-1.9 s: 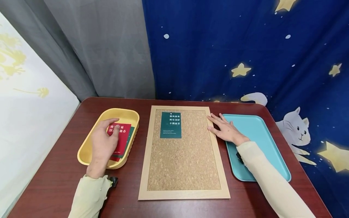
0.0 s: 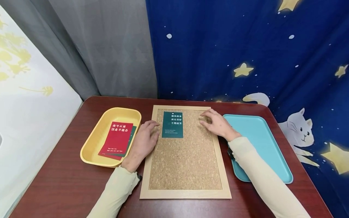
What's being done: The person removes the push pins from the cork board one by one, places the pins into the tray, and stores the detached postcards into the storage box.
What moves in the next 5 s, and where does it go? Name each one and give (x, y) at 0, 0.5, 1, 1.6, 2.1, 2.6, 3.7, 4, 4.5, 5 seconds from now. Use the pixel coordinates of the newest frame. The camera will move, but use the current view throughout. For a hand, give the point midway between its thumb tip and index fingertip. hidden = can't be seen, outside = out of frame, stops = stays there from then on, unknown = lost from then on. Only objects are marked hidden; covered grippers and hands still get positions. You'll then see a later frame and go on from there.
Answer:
left hand: (156, 129) (160, 129) (163, 132) (165, 130) unknown
right hand: (197, 119) (193, 120) (192, 119) (188, 120) (185, 119) (181, 117) (177, 116) (177, 116) (176, 115) (172, 115)

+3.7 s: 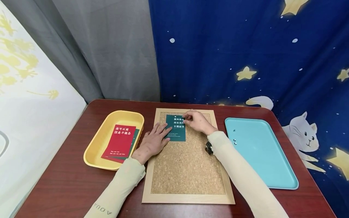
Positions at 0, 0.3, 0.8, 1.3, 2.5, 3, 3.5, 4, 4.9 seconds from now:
right hand: (180, 119) (179, 119) (178, 118) (175, 118) (173, 116) stops

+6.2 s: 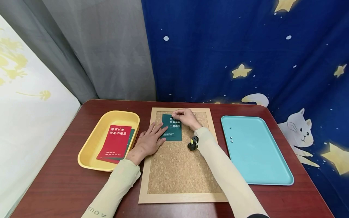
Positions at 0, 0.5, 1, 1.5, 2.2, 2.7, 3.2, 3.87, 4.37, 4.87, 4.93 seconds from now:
small silver push pin: (172, 116) (174, 115) (176, 116) (178, 116) (182, 116) (186, 116) (190, 116) (199, 116) (209, 116) (217, 118) (219, 118)
right hand: (169, 115) (170, 114) (173, 114) (175, 116) (179, 116) (183, 116) (187, 116) (195, 116) (206, 116) (215, 118) (216, 118)

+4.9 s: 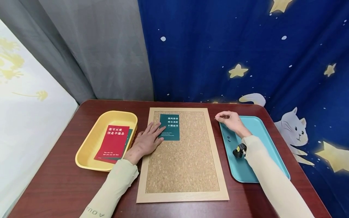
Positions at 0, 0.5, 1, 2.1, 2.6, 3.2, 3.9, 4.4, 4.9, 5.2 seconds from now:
small silver push pin: (216, 117) (223, 120) (225, 124) (223, 128) stops
right hand: (213, 117) (220, 120) (222, 123) (219, 120) (205, 121) (195, 125) (190, 128) (189, 130) unknown

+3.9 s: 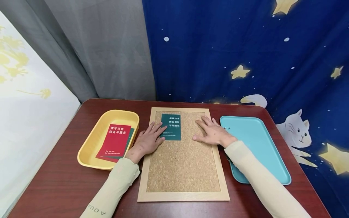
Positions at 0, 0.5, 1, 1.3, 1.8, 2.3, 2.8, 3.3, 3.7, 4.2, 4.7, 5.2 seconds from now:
left hand: (162, 133) (162, 133) (162, 132) (162, 131) (161, 123) (159, 119) (160, 118) (160, 117) (161, 118) (163, 118) (166, 114) (168, 111)

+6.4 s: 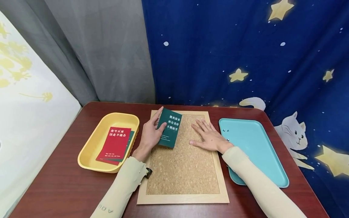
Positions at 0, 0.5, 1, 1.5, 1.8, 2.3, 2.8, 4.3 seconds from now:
teal postcard with white text: (169, 128) (165, 129) (160, 130) (151, 130) (144, 132) (133, 135) (125, 136) (113, 141)
left hand: (161, 115) (157, 116) (151, 117) (143, 117) (136, 119) (124, 121) (115, 124) (99, 127)

